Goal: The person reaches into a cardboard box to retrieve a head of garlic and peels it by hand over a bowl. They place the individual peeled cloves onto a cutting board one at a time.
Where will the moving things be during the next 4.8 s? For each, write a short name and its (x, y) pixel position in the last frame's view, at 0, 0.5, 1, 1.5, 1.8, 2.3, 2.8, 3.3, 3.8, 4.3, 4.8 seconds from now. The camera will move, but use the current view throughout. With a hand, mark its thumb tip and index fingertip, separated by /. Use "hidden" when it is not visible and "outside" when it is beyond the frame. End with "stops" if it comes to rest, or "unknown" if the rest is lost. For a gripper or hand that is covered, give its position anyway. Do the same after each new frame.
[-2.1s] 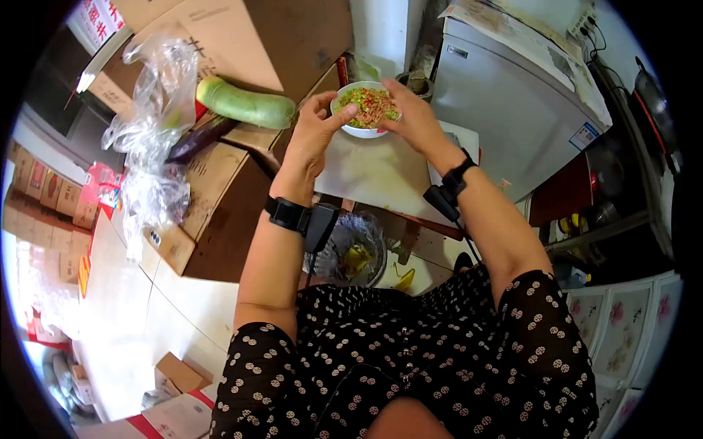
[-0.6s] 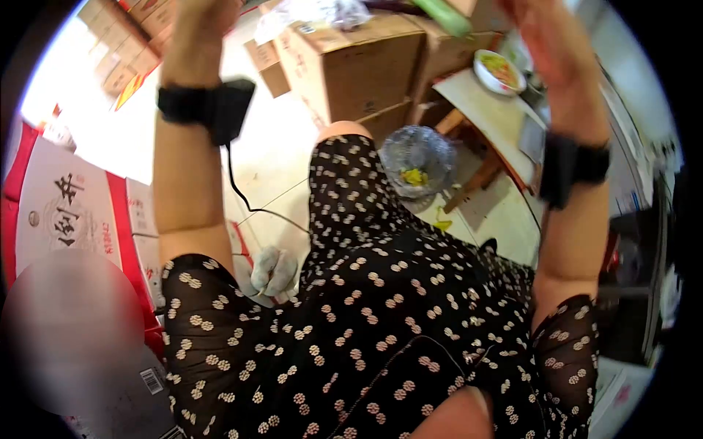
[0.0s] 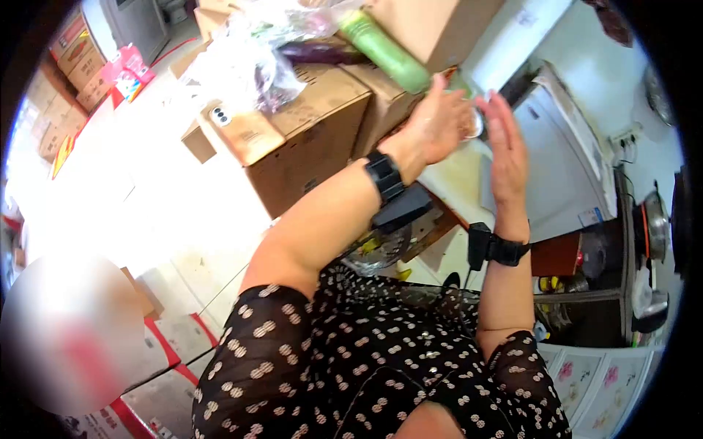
small brown cardboard box with flaps: (137, 294) (137, 294) (137, 294) (97, 274) (98, 278) (98, 275) (94, 277) (91, 268) (100, 259) (99, 254) (106, 254)
left hand: (442, 75)/(471, 99) (185, 264)/(192, 264) (124, 293)/(132, 296) (120, 299)/(126, 302) (117, 303)/(123, 302) (120, 308)/(130, 311) (134, 301)/(143, 302) (126, 280)/(128, 282) (125, 296)/(122, 303) (123, 295)/(118, 302) (119, 277)/(118, 281)
right hand: (496, 120)/(495, 99) (453, 144)/(449, 133) (422, 110)/(419, 104) (403, 93)/(401, 89) (407, 102)/(403, 96) (406, 115)/(404, 109) (397, 107)/(395, 100) (387, 96)/(385, 89) (389, 99)/(388, 91) (388, 104)/(387, 96) (381, 111)/(379, 105)

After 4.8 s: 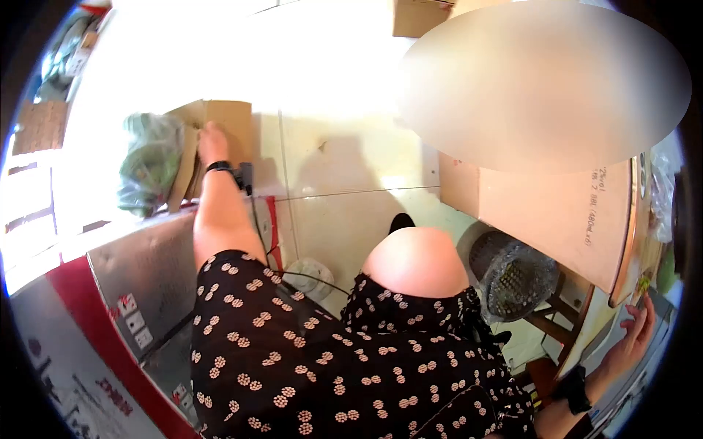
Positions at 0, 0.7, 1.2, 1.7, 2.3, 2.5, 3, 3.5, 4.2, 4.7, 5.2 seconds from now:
small brown cardboard box with flaps: (214, 143) (215, 138) (208, 146) (210, 145) (205, 149) (211, 156) (231, 145) (236, 146) (248, 148) stops
left hand: (213, 126)/(209, 128) (203, 112)/(211, 120) (203, 129)/(210, 130) (188, 135)/(190, 131) (219, 137)/(213, 139) (227, 149)/(223, 151) (241, 133)/(248, 141) (246, 145)/(254, 149) stops
right hand: (645, 312)/(647, 295) (643, 305)/(645, 290) (640, 305)/(642, 291) (630, 306)/(634, 291) (616, 297)/(614, 287) (609, 296)/(607, 284) (607, 293)/(606, 283) (607, 299)/(608, 284) (603, 312)/(602, 305) (597, 304)/(597, 299) (588, 306)/(583, 304)

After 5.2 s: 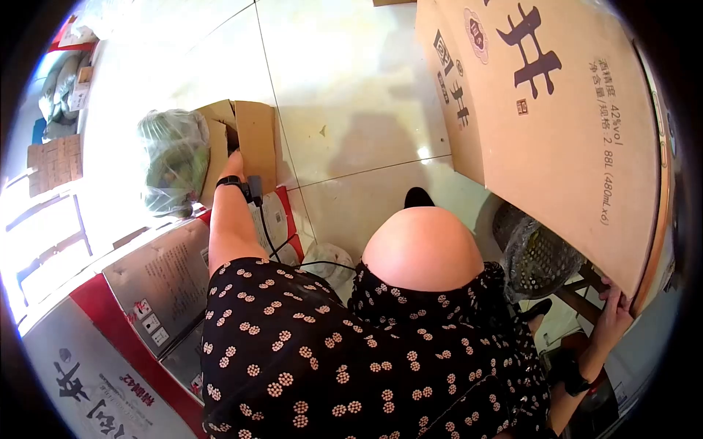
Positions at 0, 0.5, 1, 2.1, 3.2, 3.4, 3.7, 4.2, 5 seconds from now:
head of garlic: hidden hidden hidden hidden hidden (575, 428) (579, 340) (586, 300) (589, 318)
left hand: (244, 141)/(253, 147) (243, 173)/(243, 157) (238, 156)/(229, 156) (240, 175)/(226, 165) unknown
right hand: (616, 290)/(612, 287) (615, 291)/(616, 281) (619, 328)/(622, 323) (607, 318)/(609, 310) (583, 419)/(591, 414) (582, 399)/(587, 391) (583, 353)/(590, 340) (593, 309)/(593, 301) (591, 331)/(593, 330)

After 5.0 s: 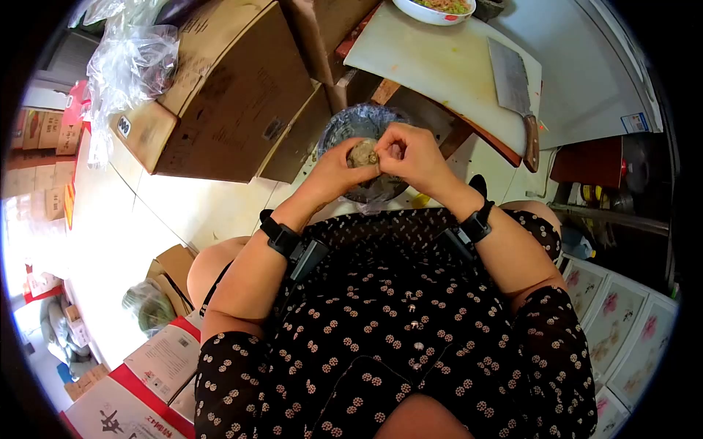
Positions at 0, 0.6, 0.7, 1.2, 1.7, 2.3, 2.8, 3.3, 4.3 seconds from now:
head of garlic: (364, 155) (345, 137) (346, 137) (368, 151) (371, 146) (363, 149) stops
left hand: (378, 169)/(373, 154) (339, 131)/(345, 123) (339, 131)/(348, 124) (386, 160)/(376, 137) (387, 162)/(374, 130) (354, 132)/(368, 136) (352, 125)/(370, 134) (348, 123)/(365, 138) (352, 131)/(374, 138)
right hand: (382, 156)/(387, 153) (386, 140)/(385, 139) (382, 142)/(384, 139) (385, 147)/(382, 140) (386, 146)/(393, 142) (380, 152)/(383, 151) (382, 150)/(385, 149) (380, 154)/(380, 154) (381, 147)/(382, 147)

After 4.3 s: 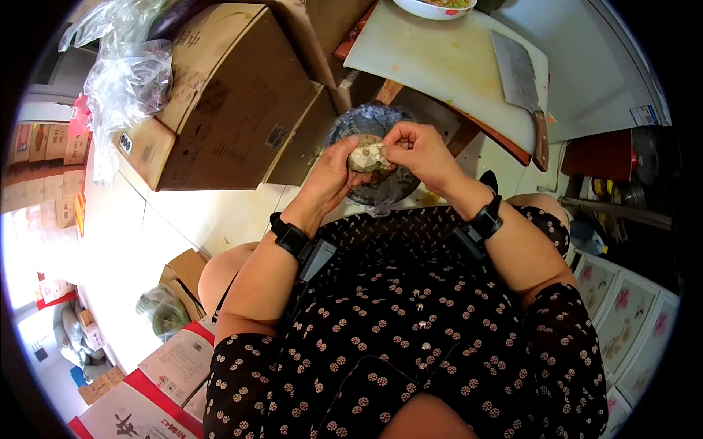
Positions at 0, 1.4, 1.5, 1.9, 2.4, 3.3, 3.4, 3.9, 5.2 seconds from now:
head of garlic: (367, 156) (374, 144) (371, 140) (377, 148) (370, 147) (374, 148) (376, 146) (365, 138) (367, 166)
left hand: (354, 136)/(377, 142) (363, 127)/(375, 136) (375, 136)/(374, 133) (376, 147)/(380, 144) (367, 148)/(374, 141) (381, 154)/(380, 137) (380, 152)/(381, 134) (341, 127)/(362, 120) (358, 129)/(377, 151)
right hand: (384, 151)/(385, 151) (391, 144)/(386, 135) (395, 139)/(390, 132) (389, 146)/(389, 142) (391, 137)/(393, 137) (394, 151)/(398, 147) (395, 147)/(399, 146) (397, 133)/(397, 135) (385, 157)/(382, 155)

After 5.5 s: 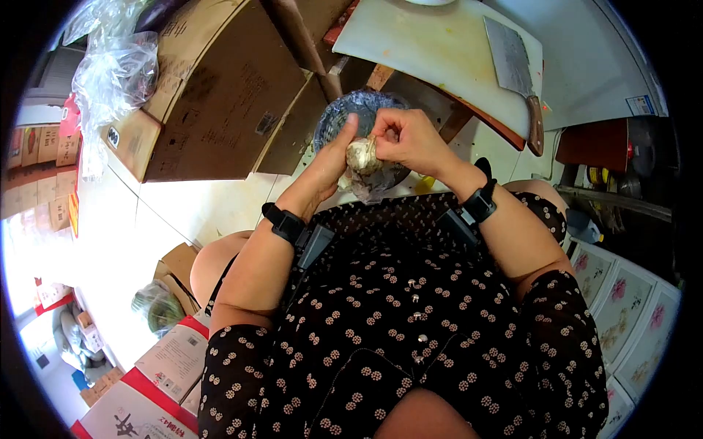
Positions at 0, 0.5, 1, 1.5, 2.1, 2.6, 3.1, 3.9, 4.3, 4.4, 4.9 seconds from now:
head of garlic: (362, 155) (368, 136) (352, 130) (363, 140) (370, 125) (365, 135) (367, 137) (367, 140) (371, 140) (370, 140) (374, 123)
left hand: (355, 118)/(378, 139) (382, 150)/(370, 133) (354, 136)/(351, 112) (363, 138)/(361, 116) (369, 140)/(354, 98) (378, 152)/(362, 119) (379, 155)/(364, 120) (382, 151)/(368, 125) (384, 154)/(368, 126) (384, 153)/(368, 125) (371, 136)/(368, 106)
right hand: (376, 144)/(383, 140) (385, 130)/(391, 128) (389, 124)/(385, 122) (379, 141)/(360, 124) (381, 135)/(377, 113) (370, 138)/(372, 123) (374, 142)/(371, 128) (375, 130)/(377, 128) (378, 129)/(378, 133) (378, 129)/(377, 133) (390, 110)/(376, 121)

